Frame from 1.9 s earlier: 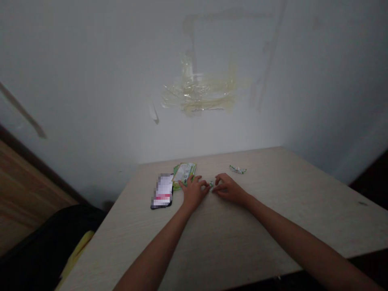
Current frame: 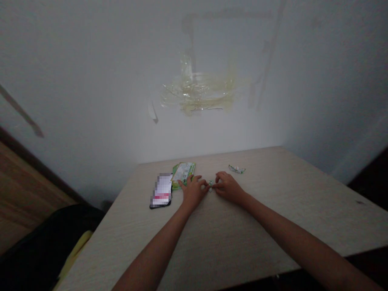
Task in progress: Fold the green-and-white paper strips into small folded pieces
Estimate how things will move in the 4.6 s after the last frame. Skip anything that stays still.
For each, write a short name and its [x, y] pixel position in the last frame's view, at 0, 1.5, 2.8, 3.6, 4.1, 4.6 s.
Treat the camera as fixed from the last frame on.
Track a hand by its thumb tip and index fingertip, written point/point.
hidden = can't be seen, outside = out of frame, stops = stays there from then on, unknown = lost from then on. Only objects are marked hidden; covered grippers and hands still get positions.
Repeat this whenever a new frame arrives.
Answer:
right hand: [216, 189]/[212, 189] [216, 190]/[212, 190] [216, 184]/[212, 177] [216, 184]/[216, 182] [215, 183]/[215, 180] [215, 181]/[214, 178]

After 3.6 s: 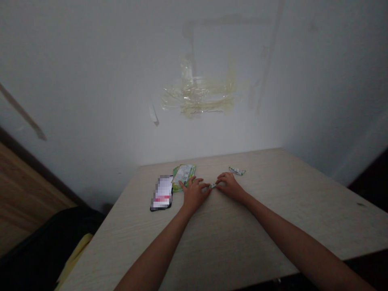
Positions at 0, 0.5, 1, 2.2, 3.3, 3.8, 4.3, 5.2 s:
right hand: [217, 186]/[216, 184] [215, 185]/[216, 182] [216, 183]/[214, 180] [214, 185]/[211, 178] [215, 185]/[212, 182] stops

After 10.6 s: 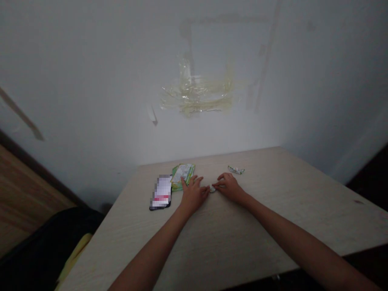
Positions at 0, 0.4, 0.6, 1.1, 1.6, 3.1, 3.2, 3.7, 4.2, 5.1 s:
green-and-white folded paper: [212, 189] [213, 189] [212, 187] [212, 187] [212, 186] [210, 185] [209, 185] stops

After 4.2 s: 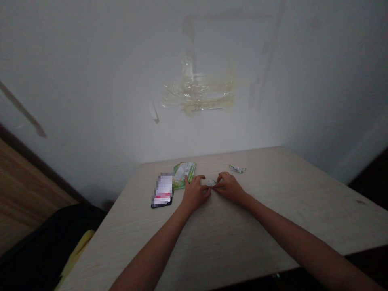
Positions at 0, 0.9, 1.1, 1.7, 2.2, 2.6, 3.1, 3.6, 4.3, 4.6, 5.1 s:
left hand: [210, 190]/[211, 189] [209, 190]/[211, 189] [209, 189]/[210, 187] [210, 190]/[212, 186] [210, 189]/[212, 185] [210, 188]/[212, 185] [211, 188]/[213, 186] [210, 187]/[212, 185] [204, 187]/[206, 178] [206, 186]/[207, 181] [207, 182]/[209, 182]
right hand: [214, 189]/[213, 188] [214, 186]/[212, 185] [216, 184]/[213, 182] [216, 185]/[214, 184] [216, 186]/[214, 186] [216, 185]/[215, 186] [215, 184]/[214, 180] [216, 183]/[215, 180] [218, 183]/[215, 180] [219, 182]/[216, 180] [215, 185]/[213, 182]

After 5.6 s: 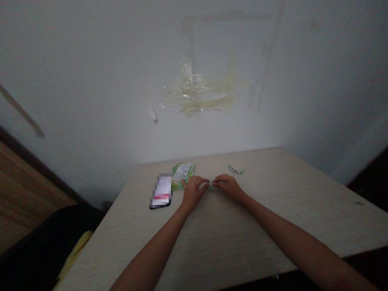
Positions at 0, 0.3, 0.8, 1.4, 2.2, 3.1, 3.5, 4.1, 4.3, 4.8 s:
left hand: [207, 185]/[208, 182] [207, 184]/[208, 183] [207, 184]/[208, 184] [207, 184]/[207, 183] [204, 181]/[204, 181] [200, 181]/[201, 181] [203, 184]/[204, 184] [206, 186]/[206, 185] [204, 186]/[205, 185] [209, 187]/[204, 186]
right hand: [214, 183]/[213, 183] [214, 184]/[213, 183] [214, 184]/[213, 184] [214, 183]/[213, 184] [217, 178]/[216, 180] [220, 177]/[219, 179] [219, 181]/[219, 182] [219, 181]/[216, 178] [219, 183]/[217, 183] [216, 185]/[217, 181]

